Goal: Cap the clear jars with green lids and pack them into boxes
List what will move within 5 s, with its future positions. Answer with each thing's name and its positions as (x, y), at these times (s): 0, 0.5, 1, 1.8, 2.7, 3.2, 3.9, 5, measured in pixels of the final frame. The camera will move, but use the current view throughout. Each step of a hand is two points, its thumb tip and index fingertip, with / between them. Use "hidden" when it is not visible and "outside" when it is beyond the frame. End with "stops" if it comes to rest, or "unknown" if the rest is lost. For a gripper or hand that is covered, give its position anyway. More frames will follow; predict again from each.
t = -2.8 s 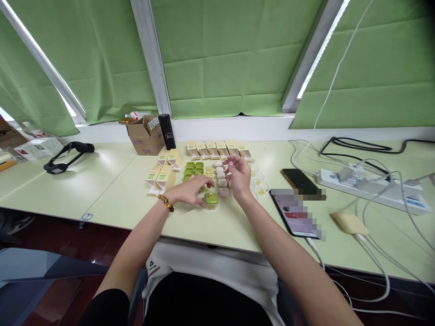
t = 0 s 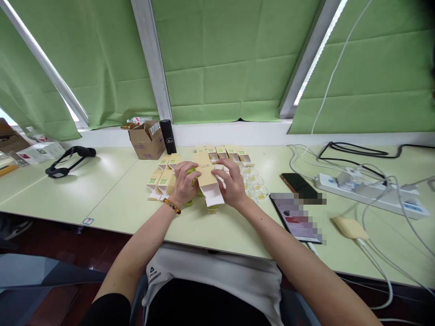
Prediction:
small yellow carton: (207, 177) (218, 174) (213, 168) (212, 172) (211, 168) (210, 167) (210, 167) (194, 166)
left hand: (199, 176)/(199, 174) (208, 183)/(204, 165) unknown
right hand: (214, 179)/(211, 173) (216, 184)/(219, 169) (219, 176)/(216, 169) (216, 177)/(214, 167) (216, 179)/(213, 167) (212, 184)/(210, 168) (214, 179)/(211, 169) (214, 196)/(212, 192)

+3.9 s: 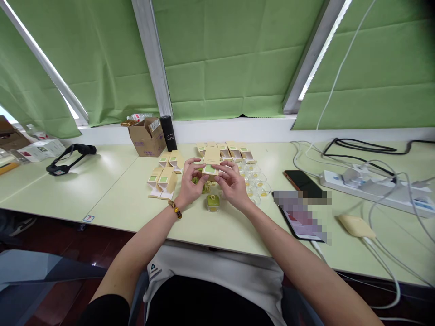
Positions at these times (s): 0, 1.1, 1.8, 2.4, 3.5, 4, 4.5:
clear jar with green lid: (213, 202) (212, 202) (224, 185) (224, 177) (213, 188) (210, 195) hidden
small yellow carton: (211, 163) (195, 163) (204, 183) (215, 203) (210, 202) stops
left hand: (208, 175)/(205, 167) (200, 167)/(192, 158) (206, 195)/(201, 181) (209, 199)/(208, 192) (201, 192)/(209, 179) stops
right hand: (215, 176)/(212, 166) (215, 193)/(213, 189) (225, 185)/(221, 177) (226, 178)/(222, 169) (215, 193)/(212, 184) (213, 190)/(212, 194) (212, 193)/(212, 198)

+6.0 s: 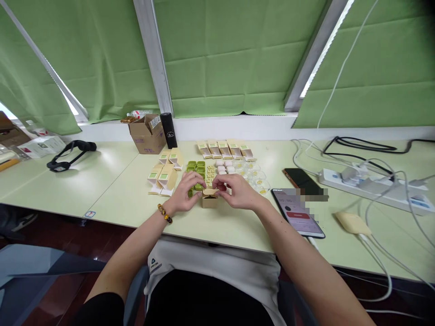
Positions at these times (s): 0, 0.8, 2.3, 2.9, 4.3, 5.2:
small yellow carton: (210, 198) (209, 198) (210, 195) (196, 142) (192, 146) (191, 144)
left hand: (203, 192)/(205, 189) (204, 196)/(203, 198) (211, 203)/(216, 181) (194, 148)/(197, 136) (193, 157)/(193, 149) (186, 198)/(188, 194)
right hand: (217, 193)/(216, 191) (219, 195)/(214, 199) (229, 176)/(223, 169) (227, 175)/(220, 166) (211, 194)/(201, 190) (200, 208)/(202, 209)

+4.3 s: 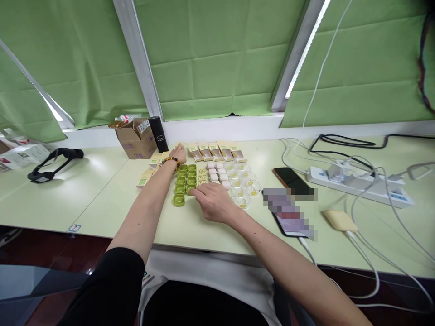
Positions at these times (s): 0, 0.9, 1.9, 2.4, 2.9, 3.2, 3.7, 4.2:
green square lid: (178, 200) (178, 200) (206, 171) (205, 170) (190, 165) (189, 165) (190, 166) (193, 169)
left hand: (184, 161)/(185, 152) (178, 204)/(179, 200) (200, 171)/(203, 176) (200, 177)/(197, 163) (190, 169)/(192, 158) (189, 168)/(192, 160) stops
right hand: (202, 199)/(192, 195) (191, 215)/(195, 214) (206, 178)/(209, 166) (203, 176)/(206, 166) (208, 181)/(206, 181) (202, 190)/(201, 192) (205, 191)/(202, 192) (209, 171)/(213, 172)

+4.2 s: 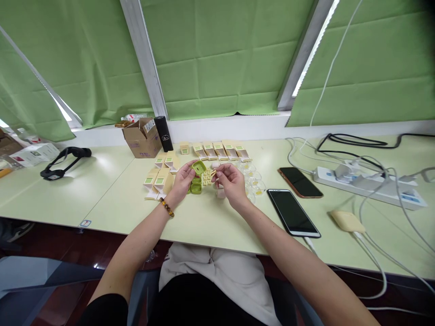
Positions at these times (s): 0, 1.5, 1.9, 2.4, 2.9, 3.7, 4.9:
green square lid: (199, 168) (205, 176) (205, 178) (206, 179) (207, 177) (207, 176) (208, 173)
left hand: (197, 170)/(198, 162) (202, 177)/(207, 169) (203, 179)/(207, 170) (204, 182)/(209, 173) (201, 178)/(205, 170) (203, 175)/(202, 176) (207, 182)/(204, 168)
right hand: (215, 171)/(219, 171) (211, 176)/(206, 176) (210, 176)/(207, 177) (209, 178)/(208, 182) (211, 180)/(207, 178) (208, 180)/(206, 170) (212, 180)/(207, 165)

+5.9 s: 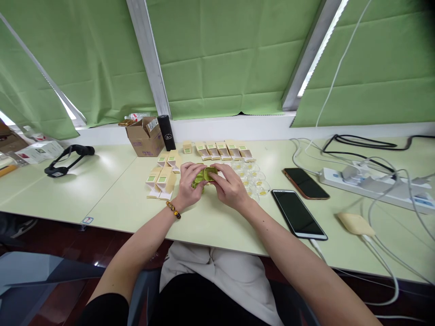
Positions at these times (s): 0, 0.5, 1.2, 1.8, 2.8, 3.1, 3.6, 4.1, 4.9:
green square lid: (210, 174) (210, 173) (210, 173) (208, 174) (207, 169) (200, 165) (199, 165) (197, 165) (202, 170)
small yellow ring handle: hidden hidden hidden (208, 173) (207, 166) hidden hidden hidden (196, 169)
pale pink sponge puff: hidden hidden hidden hidden (223, 193) (224, 192) (216, 184) (218, 166) (212, 170)
left hand: (207, 180)/(207, 167) (208, 180)/(207, 167) (207, 177)/(204, 166) (199, 169)/(201, 174) (208, 175)/(204, 164) (202, 171)/(198, 160) (201, 170)/(196, 159) (198, 170)/(195, 158) (204, 176)/(201, 162)
right hand: (213, 181)/(205, 175) (212, 181)/(205, 177) (211, 180)/(210, 167) (208, 182)/(209, 169) (219, 176)/(214, 168) (226, 190)/(225, 188) (218, 187)/(217, 182) (217, 169)/(220, 163) (209, 170)/(210, 166)

